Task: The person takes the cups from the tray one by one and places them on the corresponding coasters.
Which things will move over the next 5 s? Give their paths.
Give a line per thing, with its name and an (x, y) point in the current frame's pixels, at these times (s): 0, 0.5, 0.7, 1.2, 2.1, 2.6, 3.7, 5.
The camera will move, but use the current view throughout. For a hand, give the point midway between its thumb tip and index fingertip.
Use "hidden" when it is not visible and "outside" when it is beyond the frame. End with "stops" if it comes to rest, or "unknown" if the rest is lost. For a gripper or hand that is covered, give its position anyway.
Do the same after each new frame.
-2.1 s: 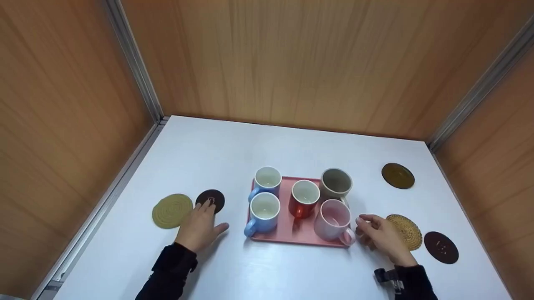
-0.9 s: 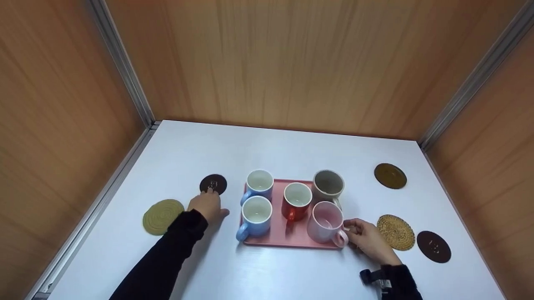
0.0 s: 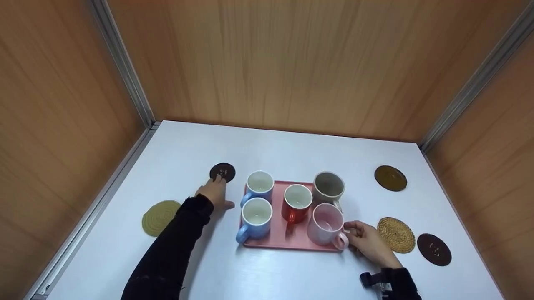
small dark brown coaster: (222, 172) (224, 169) (224, 169) (225, 167) (227, 165) (229, 164) stops
left hand: (225, 192) (226, 190) (226, 189) (226, 192) (227, 190) (228, 190) (225, 192) (225, 236)

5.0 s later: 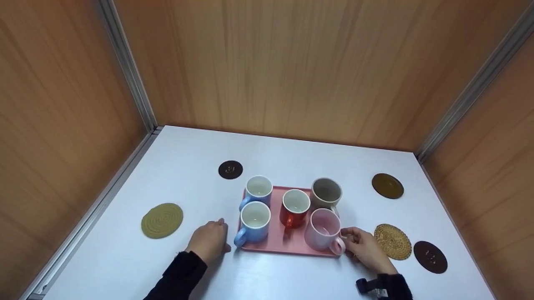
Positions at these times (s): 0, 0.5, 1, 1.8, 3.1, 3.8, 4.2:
olive green coaster: (162, 220) (162, 220) (162, 220) (204, 199) (227, 184) (229, 185) (237, 179)
left hand: (223, 239) (207, 248) (173, 241) (209, 222) (221, 198) (212, 198) (220, 190)

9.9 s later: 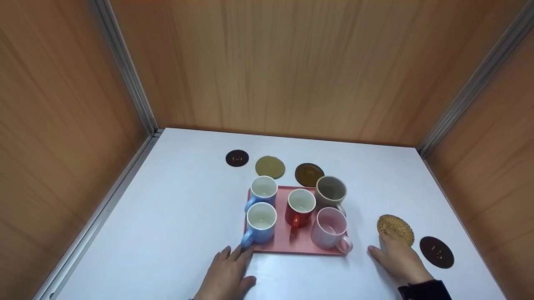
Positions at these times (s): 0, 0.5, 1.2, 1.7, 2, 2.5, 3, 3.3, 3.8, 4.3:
woven straw coaster: (395, 231) (378, 214) (354, 186) (349, 182) stops
small dark brown coaster: (436, 252) (436, 252) (436, 252) (436, 252) (436, 252) (436, 249) (423, 236) (404, 216) (384, 190) (383, 187)
right hand: (371, 240) (358, 227) (341, 195) (337, 191) (375, 201) (413, 247) (401, 237) (388, 219) (369, 195) (368, 192)

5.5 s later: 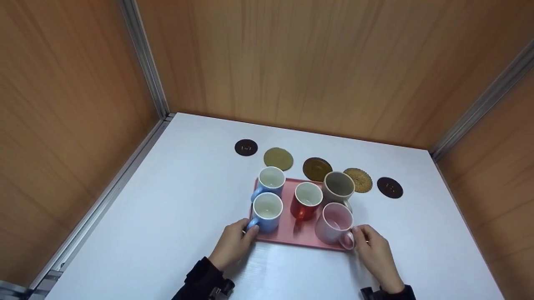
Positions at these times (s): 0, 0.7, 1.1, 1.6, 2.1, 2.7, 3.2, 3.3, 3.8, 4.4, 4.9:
small dark brown coaster: (246, 148) (246, 148) (246, 148) (246, 148) (246, 148) (246, 148) (246, 148) (246, 148) (253, 164) (250, 167) (250, 167)
light blue mug: (267, 212) (267, 212) (255, 197) (231, 162) (240, 142) (242, 140) (248, 140) (247, 139) (242, 159) (243, 154) (242, 154)
left hand: (252, 232) (251, 228) (239, 212) (221, 179) (233, 156) (241, 151) (246, 153) (246, 153) (233, 171) (236, 166) (247, 175)
right hand: (349, 229) (343, 236) stops

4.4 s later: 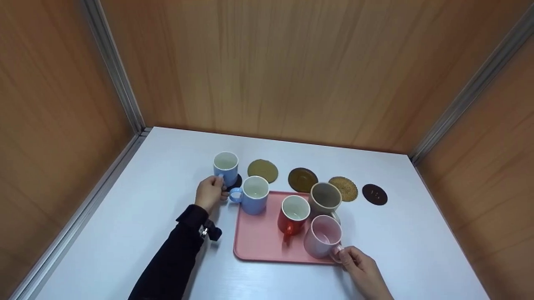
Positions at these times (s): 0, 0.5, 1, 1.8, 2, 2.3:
light blue mug: (255, 195) (255, 195) (261, 192) (266, 161) stops
left hand: (219, 181) (231, 191) (244, 201) (256, 172) stops

